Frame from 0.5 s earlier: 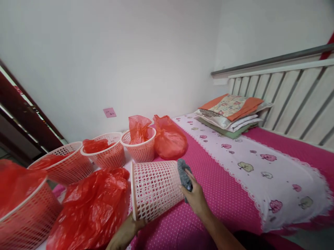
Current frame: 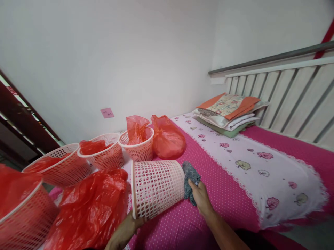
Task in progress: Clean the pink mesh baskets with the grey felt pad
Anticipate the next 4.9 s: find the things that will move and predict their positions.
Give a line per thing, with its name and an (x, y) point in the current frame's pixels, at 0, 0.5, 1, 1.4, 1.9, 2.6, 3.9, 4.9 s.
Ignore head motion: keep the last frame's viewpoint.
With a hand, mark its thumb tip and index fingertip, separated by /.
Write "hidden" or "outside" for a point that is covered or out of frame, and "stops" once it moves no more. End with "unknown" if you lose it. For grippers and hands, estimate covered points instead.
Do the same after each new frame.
pink mesh basket: (158, 187) (157, 188) (158, 189) (158, 190) (156, 190) (154, 193) (153, 191) (154, 196)
grey felt pad: (190, 181) (185, 177) (185, 178) (186, 179) (180, 174) (160, 184) (173, 179) (182, 174)
left hand: (149, 221)/(155, 208) (147, 227)/(156, 207) (150, 227)/(160, 208) (149, 229)/(159, 209) (151, 228)/(158, 209) (152, 237)/(163, 215) (153, 218)/(158, 209) (154, 225)/(158, 212)
right hand: (187, 178)/(183, 179) (186, 184)/(185, 168) (188, 185)/(186, 168) (187, 185)/(186, 168) (181, 184)/(177, 168) (161, 207)/(147, 184) (178, 197)/(166, 179) (180, 180)/(181, 167)

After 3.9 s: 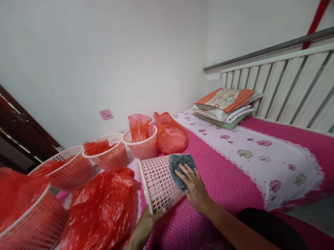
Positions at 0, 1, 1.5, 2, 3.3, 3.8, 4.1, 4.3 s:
pink mesh basket: (164, 183) (165, 187) (165, 187) (164, 188) hidden (164, 186) (164, 188) (164, 190)
grey felt pad: (182, 170) (189, 166) (187, 166) (181, 169) (163, 188) (178, 169) (183, 166) (182, 167)
left hand: (168, 206)/(170, 199) (170, 213)/(170, 203) unknown
right hand: (188, 187)/(174, 171) (188, 171)/(187, 159) (181, 172)/(180, 161) (173, 178)/(169, 165) (170, 209)/(152, 195) (184, 182)/(172, 167) (189, 178)/(179, 163) (188, 180)/(178, 165)

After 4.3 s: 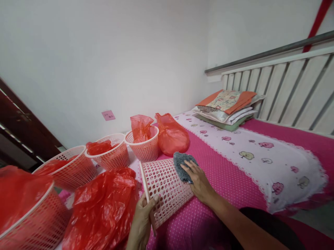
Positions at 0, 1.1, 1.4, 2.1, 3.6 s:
grey felt pad: (184, 167) (185, 166) (176, 171) (162, 188) (190, 170)
left hand: (159, 195)/(157, 190) (169, 203)/(169, 194) (170, 204)/(172, 197) (165, 205)/(163, 200) (169, 209)/(168, 199)
right hand: (190, 180)/(179, 165) (185, 178)/(179, 162) (178, 188)/(167, 169) (167, 212)/(149, 194) (193, 179)/(187, 164)

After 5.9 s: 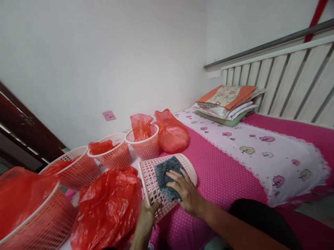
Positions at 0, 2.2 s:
grey felt pad: (170, 178) (164, 190)
right hand: (176, 196)/(166, 187) (172, 213)/(158, 206)

